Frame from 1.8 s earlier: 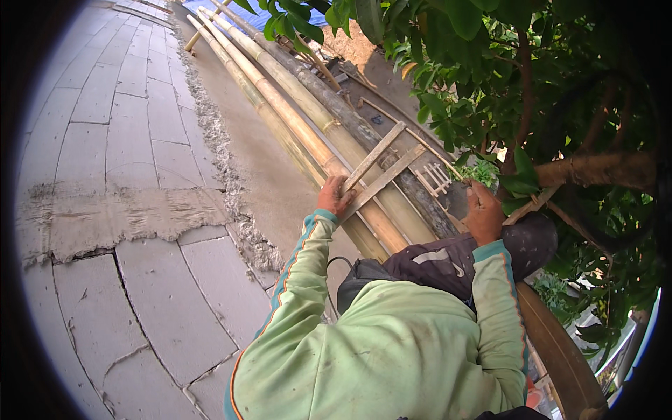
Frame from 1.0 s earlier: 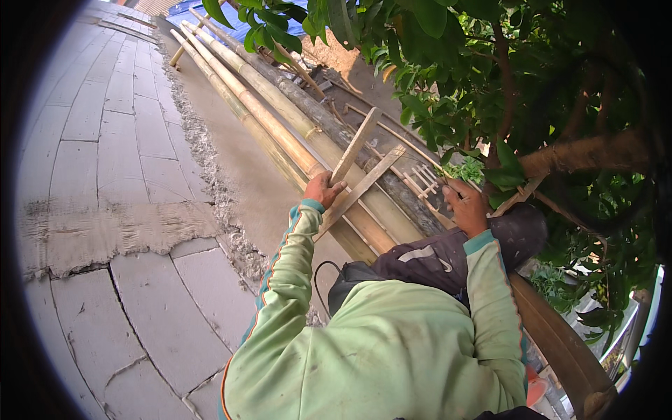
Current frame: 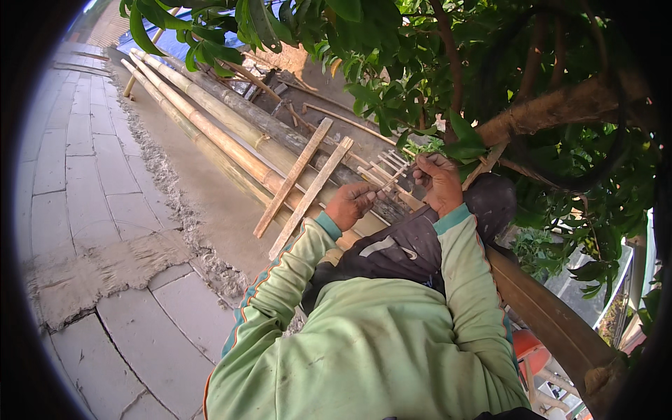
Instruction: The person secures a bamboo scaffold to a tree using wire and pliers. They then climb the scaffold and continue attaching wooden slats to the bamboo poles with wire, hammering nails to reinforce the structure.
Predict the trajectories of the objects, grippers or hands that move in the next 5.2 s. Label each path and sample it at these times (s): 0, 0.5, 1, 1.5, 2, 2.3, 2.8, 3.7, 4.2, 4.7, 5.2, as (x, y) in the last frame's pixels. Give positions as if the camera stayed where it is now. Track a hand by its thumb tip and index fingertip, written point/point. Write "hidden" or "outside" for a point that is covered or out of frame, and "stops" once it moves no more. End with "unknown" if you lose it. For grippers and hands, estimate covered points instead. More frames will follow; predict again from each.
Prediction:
piece of thin tie wire: (396, 180) (370, 178) (385, 187) (388, 178) (391, 181) (377, 176) (383, 149) (376, 186) (352, 183) (317, 197) (306, 173)
left hand: (375, 195)/(384, 197) (339, 188)/(348, 180) (347, 203)/(357, 205) (372, 189)/(368, 189) (372, 191)/(376, 197) (356, 163)/(362, 169) (353, 173)/(369, 192) (366, 187)/(367, 185) (331, 177)/(339, 187) (280, 184)/(296, 185) (276, 199)/(265, 185)
right hand: (420, 159)/(419, 161) (395, 183)/(392, 171) (409, 170)/(407, 167) (407, 173)/(407, 170) (408, 170)/(411, 169) (396, 183)/(396, 191) (418, 166)/(411, 176) (394, 187)/(395, 187) (369, 191)/(366, 194) (331, 206)/(332, 201) (324, 184)/(321, 177)

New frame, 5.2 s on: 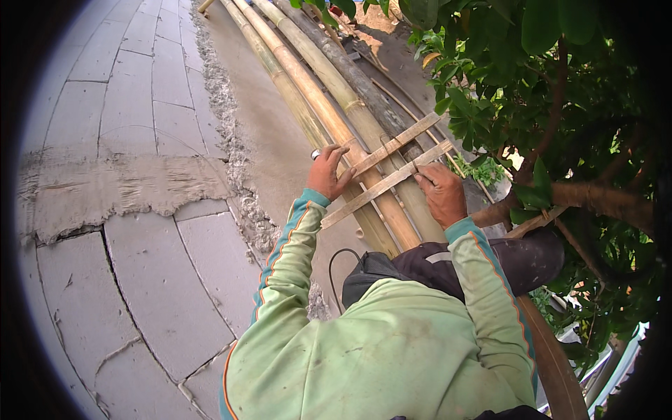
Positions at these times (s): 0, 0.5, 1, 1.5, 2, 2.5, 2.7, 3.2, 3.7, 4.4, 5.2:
wooden slat: (380, 154) (363, 144) (288, 181) (325, 198) (309, 192) (291, 204) (348, 206) (392, 185) (443, 201) (467, 159) (465, 185)
piece of thin tie wire: (404, 160) (464, 163) (463, 160) (419, 156) (434, 153) (445, 156) (438, 147) (413, 182) (401, 196) (426, 167) hidden
left hand: (354, 170)/(347, 151) (329, 191)/(323, 179) (298, 213)/(297, 218) (319, 207)/(318, 198) (295, 210)/(293, 205) (296, 257)/(290, 254) (310, 254)/(304, 245) (343, 220)/(337, 207) (380, 217)/(381, 192) (427, 205)/(428, 203) (421, 213)/(415, 199)
right hand: (418, 179)/(417, 170) (472, 173)/(469, 168) (470, 175)/(467, 170) (426, 177)/(427, 168) (433, 172)/(434, 169) (448, 170)/(449, 166) (442, 172)/(439, 168) (424, 191)/(421, 197) (410, 208)/(404, 213) (444, 196)/(457, 190) (434, 198)/(434, 192)

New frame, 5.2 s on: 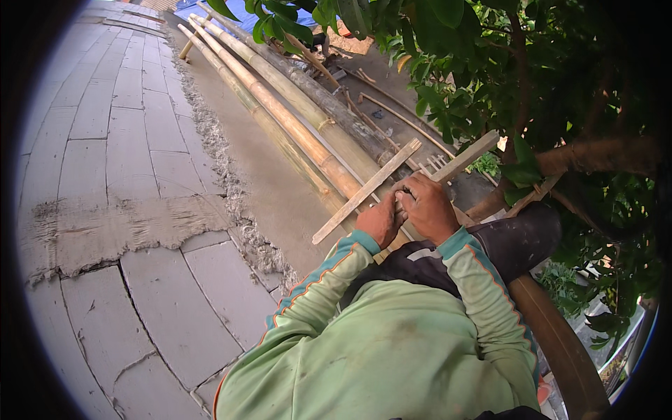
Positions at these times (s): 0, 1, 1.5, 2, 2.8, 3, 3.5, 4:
wooden slat: (439, 176) (429, 175) (425, 201) (401, 175) (454, 158) (454, 156) (448, 155) (446, 162)
piece of thin tie wire: hidden (400, 196) hidden hidden hidden hidden (416, 205) hidden
left hand: (401, 214)/(393, 201) (396, 208)/(388, 201) (407, 222)/(398, 205) (373, 214)/(364, 204) (418, 195)/(408, 191) (418, 197)/(409, 191) (421, 215)/(403, 177) (422, 202)/(409, 188)
right hand: (401, 195)/(400, 190) (410, 198)/(406, 191) (406, 199)/(403, 195) (427, 179)/(437, 166) (424, 184)/(421, 183) (423, 184)/(421, 183) (424, 184)/(422, 175) (425, 186)/(424, 181)

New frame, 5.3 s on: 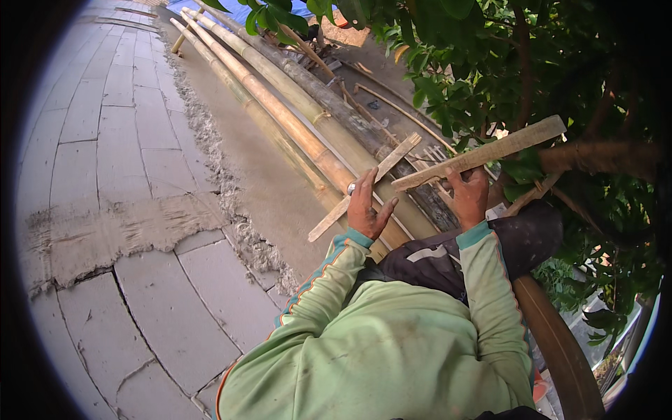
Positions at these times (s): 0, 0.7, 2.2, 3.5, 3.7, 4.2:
wooden slat: (478, 157) (479, 138) (425, 143) (475, 122) (495, 116) (519, 128)
left hand: (391, 199)/(376, 171) (354, 172)/(336, 146) (351, 177)/(346, 166) (349, 179)/(344, 164) (349, 177)/(339, 157) (363, 163)/(341, 133)
right hand: (448, 169)/(455, 159) (459, 153)/(470, 147) (417, 173)/(417, 170) (458, 131)/(461, 125) (473, 126)/(477, 120) (491, 134)/(497, 122)

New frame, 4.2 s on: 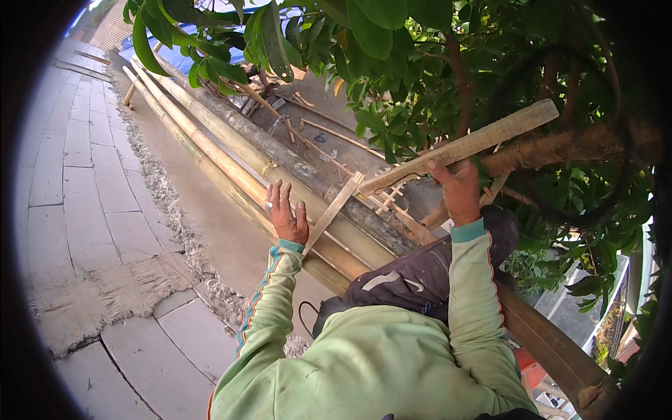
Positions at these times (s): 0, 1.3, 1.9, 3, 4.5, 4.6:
wooden slat: (457, 150) (401, 172) (394, 185) (362, 195) (366, 193) (358, 191)
piece of thin tie wire: hidden hidden hidden (385, 208) (394, 203) (400, 200)
left hand: (315, 208)/(290, 182) (380, 225)/(380, 187) (369, 229)/(373, 198) (357, 195)/(366, 209) (369, 192)/(367, 201) (362, 191)/(362, 201)
right hand: (430, 162)/(435, 148) (394, 220)/(401, 210) (404, 209)/(407, 204) (397, 221)/(403, 207) (406, 217)/(405, 211) (419, 206)/(424, 191)

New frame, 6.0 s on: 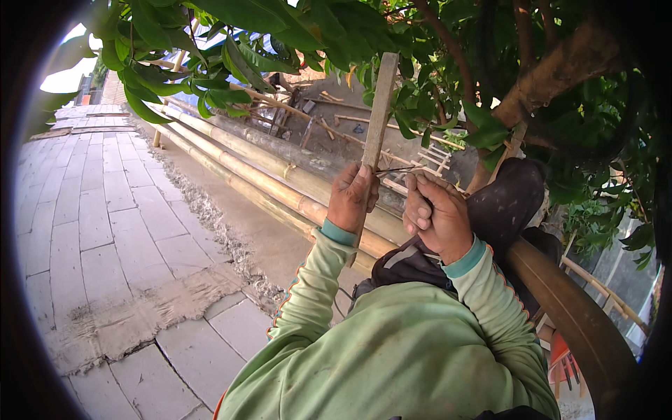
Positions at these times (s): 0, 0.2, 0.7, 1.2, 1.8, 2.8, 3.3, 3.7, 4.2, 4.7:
wooden slat: (371, 157) (365, 161) (374, 159) (357, 175) (372, 177) (333, 203) stops
piece of thin tie wire: (397, 169) (393, 167) (397, 165) (417, 161) (379, 215) hidden hidden hidden hidden hidden
left hand: (365, 165)/(377, 170) (364, 164)/(373, 166) (381, 186)/(380, 164) (365, 189)/(364, 181) (349, 180)/(364, 183) (341, 231)/(321, 218) (338, 232)/(323, 221) (328, 228)/(316, 216) (358, 219)/(350, 201) (348, 213)/(345, 199)
right hand: (421, 178)/(409, 189) (413, 174)/(422, 177) (435, 184)/(439, 207) (434, 206)/(431, 214) (413, 253)/(417, 249) (437, 204)/(441, 213) (438, 201)/(440, 211) (437, 201)/(442, 212) (439, 197)/(444, 210) (441, 198)/(443, 209)

